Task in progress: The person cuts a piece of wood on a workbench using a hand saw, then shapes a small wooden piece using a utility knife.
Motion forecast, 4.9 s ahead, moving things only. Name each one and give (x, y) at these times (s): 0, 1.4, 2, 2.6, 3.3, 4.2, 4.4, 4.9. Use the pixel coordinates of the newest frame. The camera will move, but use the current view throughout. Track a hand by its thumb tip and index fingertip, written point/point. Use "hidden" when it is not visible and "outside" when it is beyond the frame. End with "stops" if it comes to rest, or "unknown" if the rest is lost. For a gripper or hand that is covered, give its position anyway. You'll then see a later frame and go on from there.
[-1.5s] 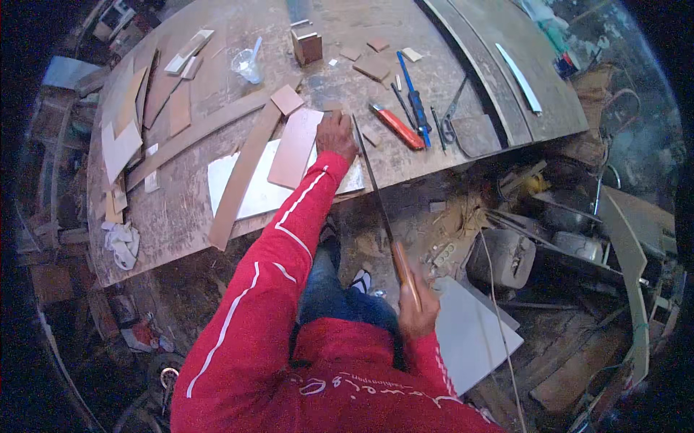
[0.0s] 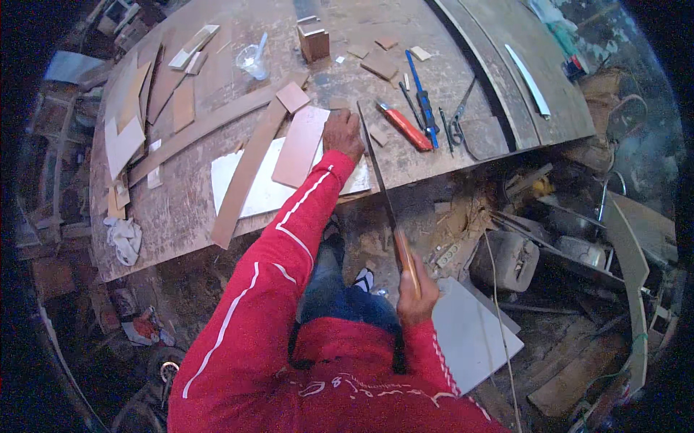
hand saw with wooden handle: (390, 211) (386, 196) (389, 195) (388, 200) (388, 207) (395, 215) (400, 242) (410, 231)
small flat wood piece: (358, 128) (355, 125) (358, 134) (357, 139) (353, 140) (351, 141) (352, 142) (357, 141)
left hand: (354, 130)/(354, 124) (351, 130)/(349, 121) (363, 152)/(354, 129) (358, 154)/(357, 129) (360, 160)/(360, 139) (361, 161)/(361, 144) (360, 162)/(361, 146) (361, 156)/(350, 122)
right hand: (407, 274)/(411, 253) (402, 254)/(409, 231) (404, 252)/(410, 229) (403, 258)/(409, 236) (402, 266)/(409, 243) (417, 279)/(421, 258) (420, 306)/(425, 286) (431, 297)/(436, 275)

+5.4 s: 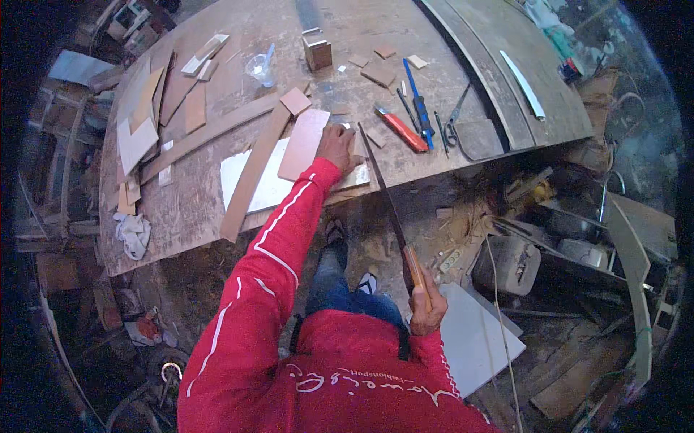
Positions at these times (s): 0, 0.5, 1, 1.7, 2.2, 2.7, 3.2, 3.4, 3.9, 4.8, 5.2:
hand saw with wooden handle: (398, 227) (394, 225) (389, 212) (394, 231) (401, 186) (379, 167) (382, 172) (380, 175) (380, 176) (385, 199) (386, 201)
right hand: (419, 288)/(424, 266) (413, 285)/(418, 263) (406, 268)/(412, 248) (410, 292)/(417, 272) (417, 251)/(421, 232) (400, 218)/(404, 200) (401, 222)/(406, 202) (400, 225)/(404, 207) (398, 228)/(402, 209) (401, 259)/(407, 239) (403, 257)/(407, 237)

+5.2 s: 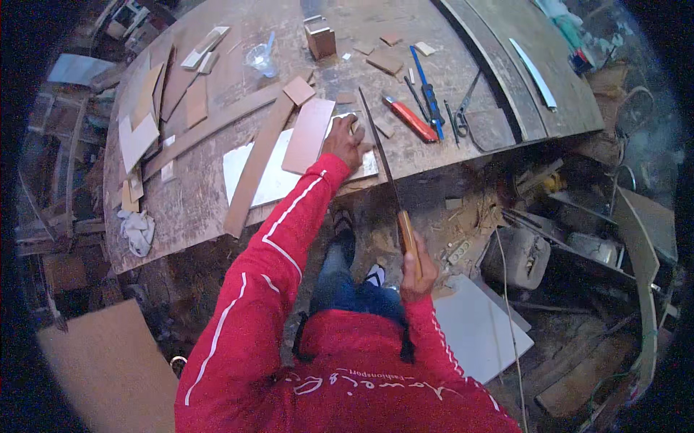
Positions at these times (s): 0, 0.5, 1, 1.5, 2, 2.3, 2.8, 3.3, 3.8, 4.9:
hand saw with wooden handle: (394, 192) (388, 178) (389, 178) (388, 172) (388, 173) (394, 196) (393, 193) (395, 199) (397, 210) (392, 190)
right hand: (411, 250)/(415, 229) (405, 242)/(410, 223) (405, 242)/(411, 221) (405, 231)/(409, 211) (405, 233)/(410, 210) (409, 259)/(416, 238) (409, 254)/(415, 230) (413, 259)/(417, 238) (417, 269)/(420, 247) (412, 250)/(416, 228)

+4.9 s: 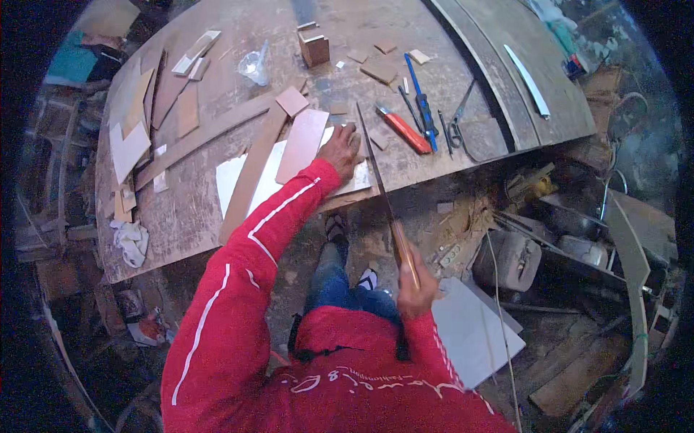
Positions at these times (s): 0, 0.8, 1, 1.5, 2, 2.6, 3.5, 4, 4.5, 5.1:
hand saw with wooden handle: (388, 206) (380, 182) (381, 182) (380, 185) (382, 186) (381, 183) (387, 216) (385, 212) (389, 219) (385, 198)
small flat wood piece: (356, 133) (350, 128) (352, 127) (346, 126) (345, 127) (344, 124) (346, 125) stops
left hand: (361, 160)/(357, 139) (357, 137)/(351, 129) (358, 129)/(350, 126) (357, 129)/(352, 132) (358, 122)/(354, 126) (357, 122)/(352, 127) (346, 117)/(342, 112) (347, 118)/(341, 110) (346, 119)/(343, 110) (352, 118)/(350, 109)
right hand: (408, 264)/(412, 243) (393, 238)/(400, 218) (394, 239)/(400, 219) (395, 246)/(402, 224) (394, 246)/(403, 224) (399, 250)/(406, 228) (400, 276)/(406, 255) (400, 272)/(408, 252) (402, 281)/(409, 259) (404, 263)/(409, 244)

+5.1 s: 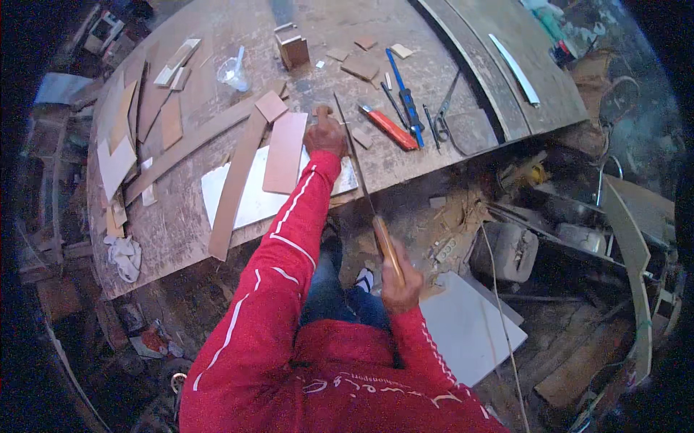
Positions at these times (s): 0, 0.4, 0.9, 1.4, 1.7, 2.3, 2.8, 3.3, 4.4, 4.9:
hand saw with wooden handle: (369, 199) (370, 208) (372, 200) (368, 182) (371, 216) (372, 199) (378, 234) (378, 234) (372, 213) (380, 241)
right hand: (393, 265)/(397, 244) (391, 278)/(398, 255) (393, 263)/(398, 241) (391, 250)/(396, 229) (391, 275)/(398, 252) (391, 265)/(396, 246) (398, 295)/(404, 274) (398, 286)/(404, 263) (388, 267)/(393, 246) (398, 295)/(403, 274)

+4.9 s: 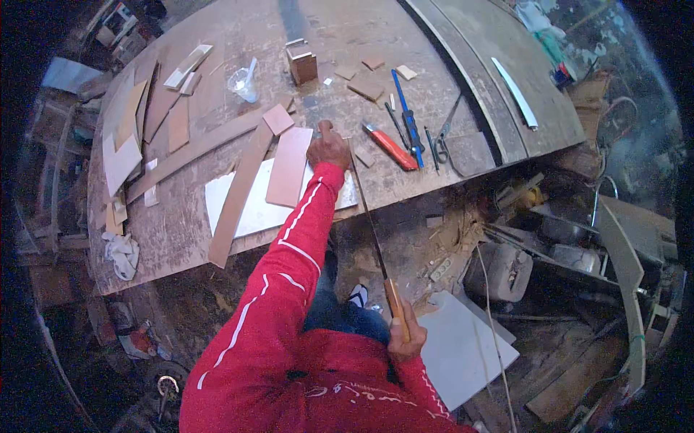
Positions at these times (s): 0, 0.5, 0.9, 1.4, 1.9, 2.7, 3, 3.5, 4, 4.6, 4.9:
hand saw with wooden handle: (381, 255) (381, 242) (382, 246) (375, 229) (394, 190) (423, 114) stops
red utility knife: (391, 147) (391, 147) (391, 147) (391, 147) (391, 147) (391, 147) (385, 141) (395, 116) (386, 120) (371, 145) (374, 148)
small flat wood piece: (333, 139) (334, 136) (333, 136) (333, 136) (325, 130) (338, 103) (338, 119) stops
thin pale wood strip: hidden hidden hidden hidden (353, 141) (353, 141) (360, 135) (352, 118) (349, 121) (334, 125) (348, 130)
left hand: (334, 134)/(329, 125) (333, 132)/(327, 124) (334, 133)/(328, 124) (333, 132)/(327, 124) (329, 131)/(322, 123) (346, 114)/(344, 105) (352, 153)/(349, 147) (352, 125)/(347, 118) (345, 130)/(341, 126) (335, 135)/(342, 135) (342, 135)/(349, 136)
right hand: (395, 309)/(400, 288) (395, 300)/(401, 280) (393, 299)/(399, 279) (389, 286)/(396, 265) (408, 255)/(414, 234) (414, 159)/(422, 135) (396, 159)/(399, 139) (390, 129)/(396, 122) (366, 128)/(367, 129) (370, 148)/(375, 144) (376, 153)/(383, 146)

